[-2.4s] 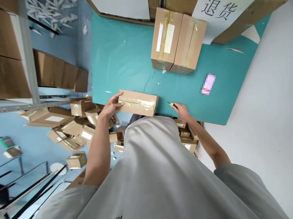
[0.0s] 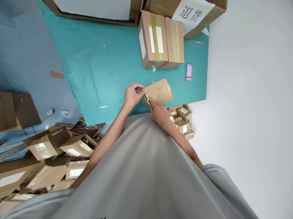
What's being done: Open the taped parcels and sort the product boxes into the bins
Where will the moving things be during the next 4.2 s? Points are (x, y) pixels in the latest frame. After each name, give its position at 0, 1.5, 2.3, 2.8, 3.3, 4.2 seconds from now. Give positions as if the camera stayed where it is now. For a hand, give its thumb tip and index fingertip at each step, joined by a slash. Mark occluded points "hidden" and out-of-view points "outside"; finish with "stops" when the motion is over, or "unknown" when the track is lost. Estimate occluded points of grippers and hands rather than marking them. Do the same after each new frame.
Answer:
small cardboard parcel: (158, 93) (159, 90) (157, 92) (158, 92) (149, 95) (147, 96)
black and yellow utility knife: (148, 100) (174, 94) (172, 92) (173, 101) (168, 89) (167, 92)
left hand: (146, 91)/(145, 88) (168, 90)/(168, 87) (168, 90)/(168, 89) (170, 91)/(168, 90) (148, 98)/(146, 92) (131, 101)/(127, 94)
right hand: (152, 107)/(149, 98) (175, 95)/(171, 90) (173, 97)/(172, 88) (174, 105)/(173, 98) (167, 89)/(164, 90) (166, 94)/(164, 93)

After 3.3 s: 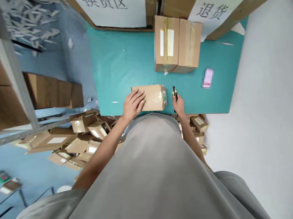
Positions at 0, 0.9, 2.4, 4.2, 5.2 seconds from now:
small cardboard parcel: (149, 98) (149, 99) (149, 100) (158, 96) (156, 96)
black and yellow utility knife: (175, 94) (167, 99) (171, 100) (175, 93) (140, 106)
left hand: (145, 101)/(147, 94) (132, 101)/(132, 94) (136, 105)/(136, 96) unknown
right hand: (172, 94)/(171, 95) (170, 99)/(169, 98) (173, 100)/(171, 100) (171, 95)/(173, 95) (145, 107)/(148, 100)

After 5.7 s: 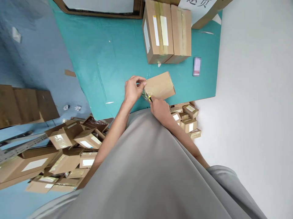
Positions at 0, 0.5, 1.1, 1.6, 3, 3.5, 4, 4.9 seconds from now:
small cardboard parcel: (159, 88) (160, 88) (164, 87) (164, 86) (158, 87) (144, 95) (152, 89) (153, 90)
black and yellow utility knife: (150, 99) (164, 95) (180, 90) (173, 87) (180, 85) (181, 91) stops
left hand: (145, 84)/(146, 81) (144, 82)/(144, 81) (171, 87)/(171, 85) (171, 87)/(171, 86) (149, 93)/(134, 88) (127, 97)/(117, 95) (135, 88)/(132, 86) (143, 109)/(148, 97)

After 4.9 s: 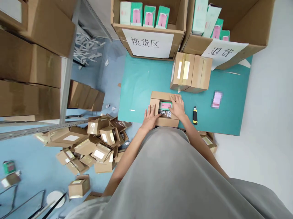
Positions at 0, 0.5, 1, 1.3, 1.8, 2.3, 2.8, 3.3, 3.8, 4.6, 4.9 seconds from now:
green and pink product box: (166, 106) (166, 106) (165, 106) (165, 106) (170, 103) (170, 105) (165, 106) (172, 108) (175, 107) (179, 104) (179, 104)
left hand: (153, 123)/(160, 114) (151, 120)/(147, 112) (159, 111)/(156, 105) (160, 111)/(157, 104) (163, 114)/(157, 98) (166, 120)/(161, 108) (152, 112)/(154, 110) (163, 121)/(159, 111) (160, 116)/(162, 111) (165, 113)/(166, 108) (172, 117)/(166, 108)
right hand: (170, 107)/(170, 96) (185, 111)/(186, 106) (176, 114)/(174, 113) (175, 111)/(174, 112) (183, 97)/(183, 88) (174, 89)/(176, 81) (183, 95)/(188, 81) (179, 93)/(178, 89) (191, 92)/(186, 87) (190, 89)/(186, 83) (187, 89)/(184, 84)

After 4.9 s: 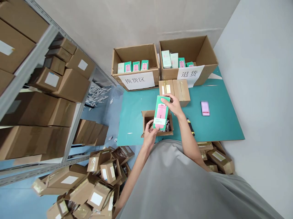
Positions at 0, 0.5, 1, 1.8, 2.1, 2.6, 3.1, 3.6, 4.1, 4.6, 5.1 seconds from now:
green and pink product box: (161, 113) (158, 114) (156, 116) (158, 115) (160, 115) (161, 114) (159, 116) (147, 127) (154, 119) (157, 116) (151, 123)
left hand: (159, 126)/(154, 120) (150, 126)/(151, 123) (151, 127)/(150, 123) (153, 127)/(150, 122) (151, 126)/(154, 123) (154, 126)/(152, 123) (150, 125)/(155, 123) (144, 118)/(151, 119) (149, 123)/(150, 120) (153, 125)/(147, 120) (150, 106)/(147, 98)
right hand: (161, 99)/(161, 98) (161, 101)/(161, 97) (161, 102)/(160, 99) (161, 101)/(160, 99) (161, 102)/(161, 99) (162, 101)/(162, 99) (161, 104)/(161, 100) (147, 142)/(144, 144) (152, 130)/(152, 126) (165, 102)/(163, 101) (161, 123)/(152, 133)

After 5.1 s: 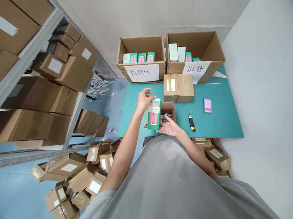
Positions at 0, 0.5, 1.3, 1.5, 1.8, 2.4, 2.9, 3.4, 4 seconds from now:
green and pink product box: (154, 114) (160, 106) (167, 102) (164, 102) (153, 103) (154, 101) (198, 53) (201, 42) (194, 52)
left hand: (156, 96)/(152, 89) (153, 115)/(146, 114) (168, 115)/(160, 110) (162, 114)/(156, 110) (146, 112)/(152, 110) (151, 107)/(148, 106) (191, 62)/(190, 60) (200, 52)/(201, 51) (187, 67)/(186, 63)
right hand: (165, 115)/(155, 124) (166, 97)/(167, 95) (172, 90)/(166, 89) (167, 89)/(166, 85) (158, 88)/(158, 85) (159, 109)/(159, 103) (196, 62)/(197, 60) (204, 50)/(203, 48) (200, 65)/(203, 63)

